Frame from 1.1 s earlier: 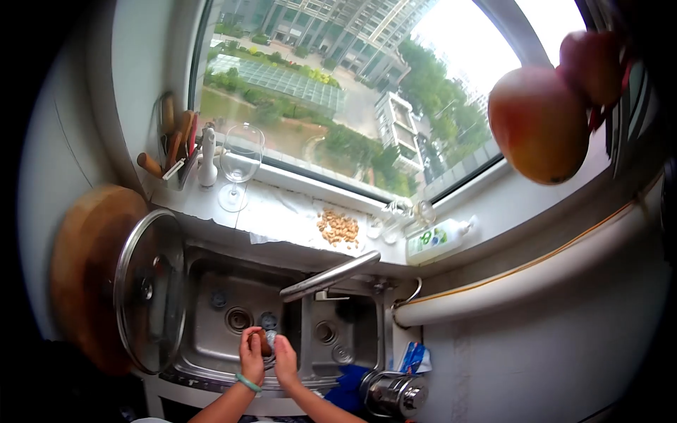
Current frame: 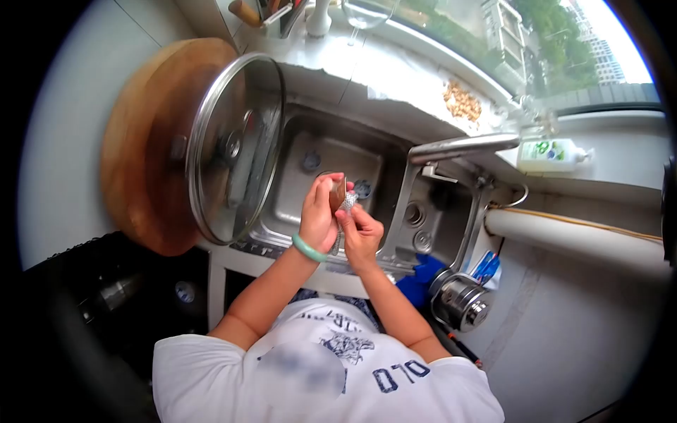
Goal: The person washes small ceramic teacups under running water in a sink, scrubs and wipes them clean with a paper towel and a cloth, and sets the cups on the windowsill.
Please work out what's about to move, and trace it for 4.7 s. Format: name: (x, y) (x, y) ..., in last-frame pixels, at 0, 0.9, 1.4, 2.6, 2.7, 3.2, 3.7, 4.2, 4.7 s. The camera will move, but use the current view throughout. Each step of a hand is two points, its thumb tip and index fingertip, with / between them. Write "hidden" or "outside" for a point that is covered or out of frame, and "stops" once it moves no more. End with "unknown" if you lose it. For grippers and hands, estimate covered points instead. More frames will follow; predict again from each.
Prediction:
brown ceramic teacup: (337, 195) (351, 202) (356, 212) (348, 235) (348, 236) (344, 216) (353, 204) (370, 177) (367, 169)
silver mesh scrubbing cloth: (349, 201) (350, 213) (349, 224) (355, 227) (354, 227) (364, 236) (390, 236) stops
left hand: (325, 180)/(339, 179) (342, 181)/(347, 203) (354, 190)/(363, 207) (347, 209)/(347, 218) (350, 212)/(347, 217) (346, 201)/(347, 198) (347, 183)/(367, 198) (363, 151)/(380, 167) (359, 146)/(374, 158)
right hand: (337, 212)/(340, 213) (347, 223)/(356, 223) (350, 233)/(358, 232) (353, 224)/(355, 215) (354, 225)/(356, 216) (369, 213)/(373, 204) (404, 230)/(425, 226) (442, 181)/(443, 182) (438, 184)/(437, 186)

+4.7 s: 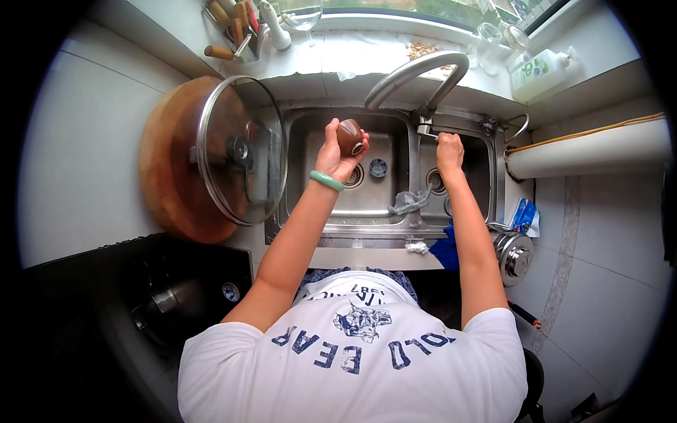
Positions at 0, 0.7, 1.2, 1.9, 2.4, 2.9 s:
brown ceramic teacup: (350, 136) (334, 139) (336, 150) (340, 158) (340, 161) (341, 155)
small white paper towel: (346, 74) (346, 74) (346, 74) (346, 74) (348, 70) (377, 144)
left hand: (334, 119)/(354, 126) (333, 142)/(332, 124) (326, 146)/(325, 144) (340, 168)/(341, 144) (339, 170)/(340, 146) (330, 139)/(339, 140)
right hand: (439, 139)/(439, 142) (340, 128)/(335, 122) (345, 145)/(342, 144) (366, 68)/(368, 60) (346, 60)/(350, 47) (391, 142)/(387, 139)

